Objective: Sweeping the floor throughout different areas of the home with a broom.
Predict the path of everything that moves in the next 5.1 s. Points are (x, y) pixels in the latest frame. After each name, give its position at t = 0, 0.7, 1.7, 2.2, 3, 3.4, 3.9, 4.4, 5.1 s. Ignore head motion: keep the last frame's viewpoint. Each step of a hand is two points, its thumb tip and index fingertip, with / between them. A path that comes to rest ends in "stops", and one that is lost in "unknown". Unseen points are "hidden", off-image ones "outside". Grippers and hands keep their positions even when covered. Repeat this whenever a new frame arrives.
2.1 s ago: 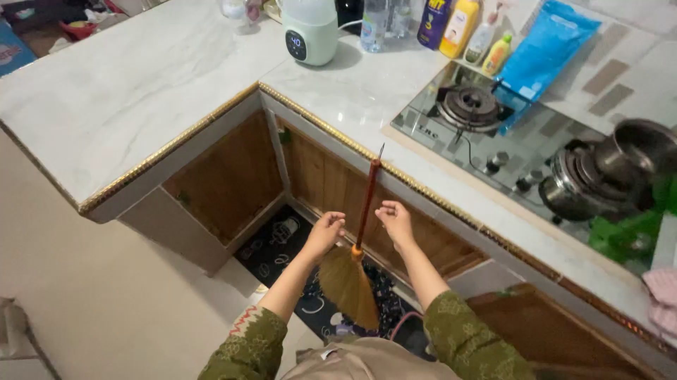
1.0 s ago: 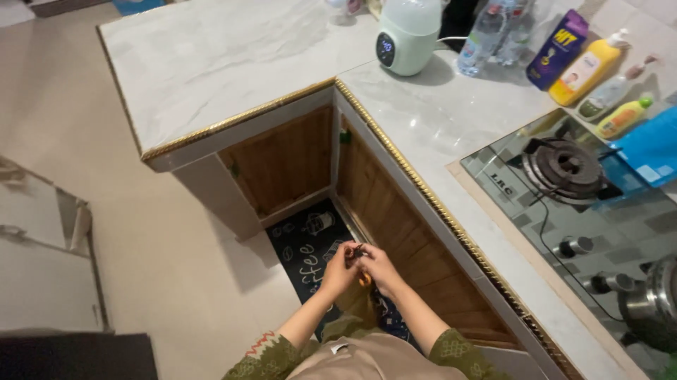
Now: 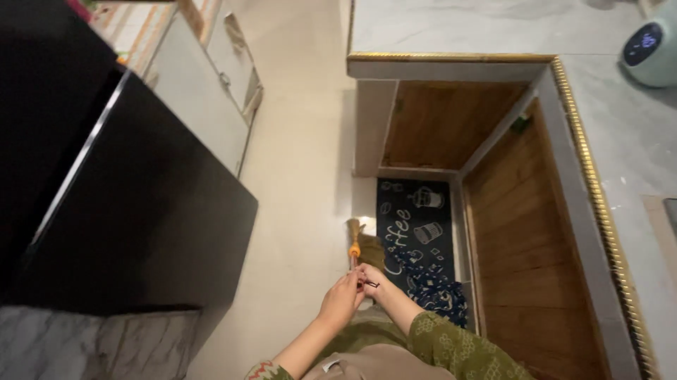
straw broom with red handle and orange collar: (354, 252) (264, 284) outside outside outside outside outside outside outside
left hand: (364, 292)/(360, 277) (292, 335)/(282, 327) outside outside outside outside outside outside outside
right hand: (354, 268)/(354, 269) (275, 301)/(281, 306) outside outside outside outside outside outside outside

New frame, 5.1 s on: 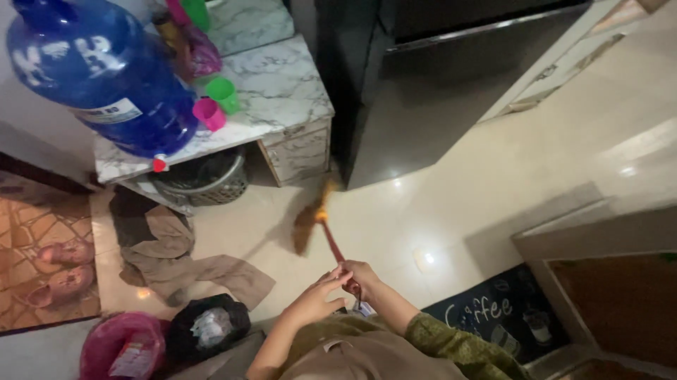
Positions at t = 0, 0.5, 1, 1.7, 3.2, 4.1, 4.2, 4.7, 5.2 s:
straw broom with red handle and orange collar: (322, 216) (346, 242) (390, 208) (403, 231) (451, 173) (455, 186) (438, 195) (360, 250) (409, 214)
left hand: (346, 303)/(352, 273) (387, 315)/(392, 287) (394, 295)/(398, 271) (410, 296)/(413, 268) (398, 223)/(409, 207) (502, 159)/(511, 155) (493, 158)/(502, 156) (431, 207)/(437, 212) (375, 218)/(389, 219)
right hand: (342, 262)/(342, 269) (374, 270)/(373, 277) (394, 257)/(391, 262) (415, 268)/(413, 272) (423, 212)/(426, 213) (486, 189)/(478, 183) (468, 195)/(461, 189) (401, 246)/(396, 242) (387, 239)/(390, 230)

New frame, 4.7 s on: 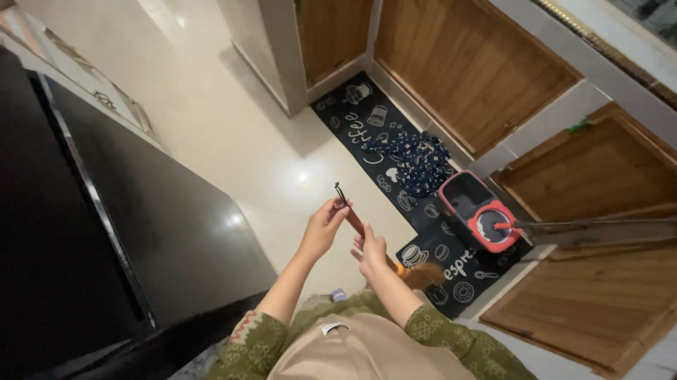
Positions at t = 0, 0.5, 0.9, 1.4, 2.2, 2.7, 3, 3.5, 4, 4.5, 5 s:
straw broom with red handle and orange collar: (396, 267) (335, 222) (345, 189) (359, 174) (378, 147) (289, 86) (289, 59) (265, 86) (210, 73) (280, 157) (238, 84)
left hand: (346, 209)/(347, 201) (371, 265)/(368, 248) (346, 218)/(344, 196) (379, 186)/(372, 170) (343, 133)/(337, 126) (312, 112)/(306, 108) (276, 70)/(273, 58) (275, 86)/(271, 82) (252, 62)/(258, 65) (233, 61)/(229, 59) (232, 63)/(227, 62)
right hand: (367, 224)/(361, 228) (353, 236)/(342, 234) (345, 196)/(337, 199) (358, 189)/(355, 193) (342, 153)/(342, 153) (301, 111)/(298, 109) (286, 100)/(289, 104) (274, 114)/(275, 114) (257, 94)/(261, 96) (301, 134)/(305, 130) (287, 94)/(289, 93)

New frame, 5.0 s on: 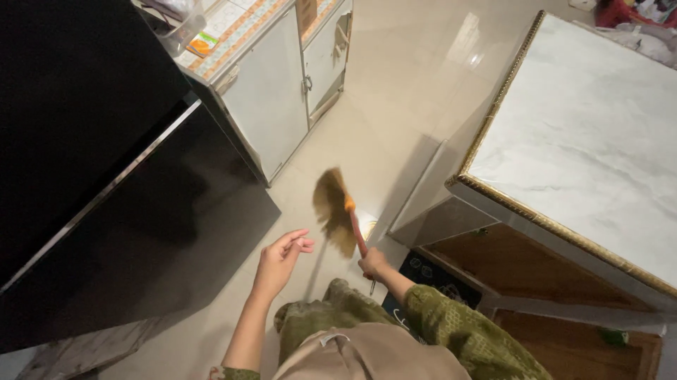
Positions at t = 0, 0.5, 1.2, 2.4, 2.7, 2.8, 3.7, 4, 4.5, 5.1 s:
straw broom with red handle and orange collar: (349, 205) (292, 182) (318, 131) (346, 75) (329, 76) (326, 92) (344, 75) (333, 97) (370, 107) (338, 91)
left hand: (301, 241)/(307, 231) (308, 214)/(315, 205) (264, 139)/(272, 133) (303, 77)/(309, 75) (317, 66)/(322, 65) (328, 60)/(334, 59) (322, 74)/(327, 74) (329, 73)/(334, 74) (327, 68)/(333, 69) (328, 68)/(335, 68)
right hand: (360, 261)/(364, 260) (336, 240)/(334, 238) (325, 185)/(324, 188) (350, 119)/(350, 123) (361, 117)/(359, 122) (365, 125)/(363, 130) (376, 114)/(379, 122) (367, 134)/(371, 135) (395, 132)/(397, 136) (385, 124)/(381, 126)

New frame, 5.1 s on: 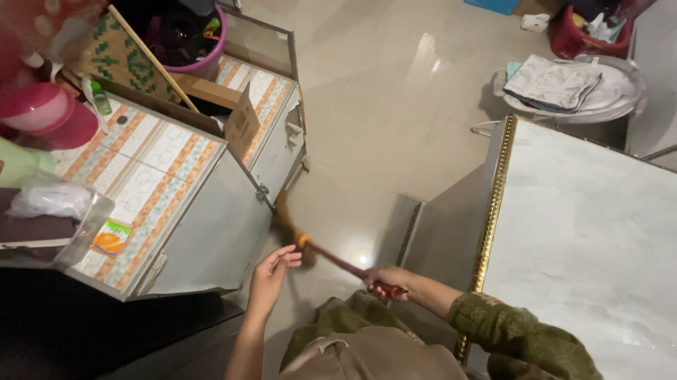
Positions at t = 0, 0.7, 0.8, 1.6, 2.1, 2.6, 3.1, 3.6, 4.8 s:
straw broom with red handle and orange collar: (304, 241) (331, 178) (329, 160) (342, 190) (342, 132) (386, 163) (356, 124) (402, 68) (420, 39)
left hand: (286, 256)/(294, 247) (266, 213)/(274, 209) (265, 193)/(273, 190) (281, 134)/(290, 134) (272, 133)/(282, 133) (296, 120)/(305, 123) (310, 89)/(318, 92) (345, 56)/(352, 59) outside
right hand: (365, 279)/(361, 276) (347, 222)/(348, 222) (343, 209)/(344, 209) (325, 172)/(324, 176) (347, 152)/(350, 159) (349, 160)/(350, 165) (349, 141)/(353, 144) (399, 96)/(400, 100) (393, 74)/(396, 76)

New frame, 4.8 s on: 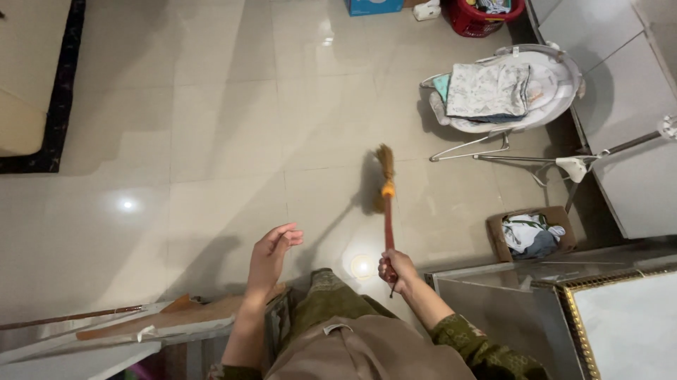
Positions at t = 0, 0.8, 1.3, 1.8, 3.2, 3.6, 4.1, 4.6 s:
straw broom with red handle and orange collar: (388, 191) (279, 219) (379, 173) (478, 246) (436, 190) (376, 121) (444, 73) (398, 58)
left hand: (287, 234)/(295, 226) (276, 234)/(285, 226) (327, 221)/(335, 216) (389, 209)/(396, 205) (417, 145)/(420, 146) (400, 105)/(404, 108) (391, 72)/(394, 74) (412, 39)/(415, 40)
right hand: (382, 253)/(386, 254) (321, 265)/(327, 269) (366, 262)/(365, 254) (441, 275)/(441, 277) (417, 223)/(415, 228) (421, 169)/(423, 173) (442, 131)/(441, 129) (451, 87)/(446, 92)

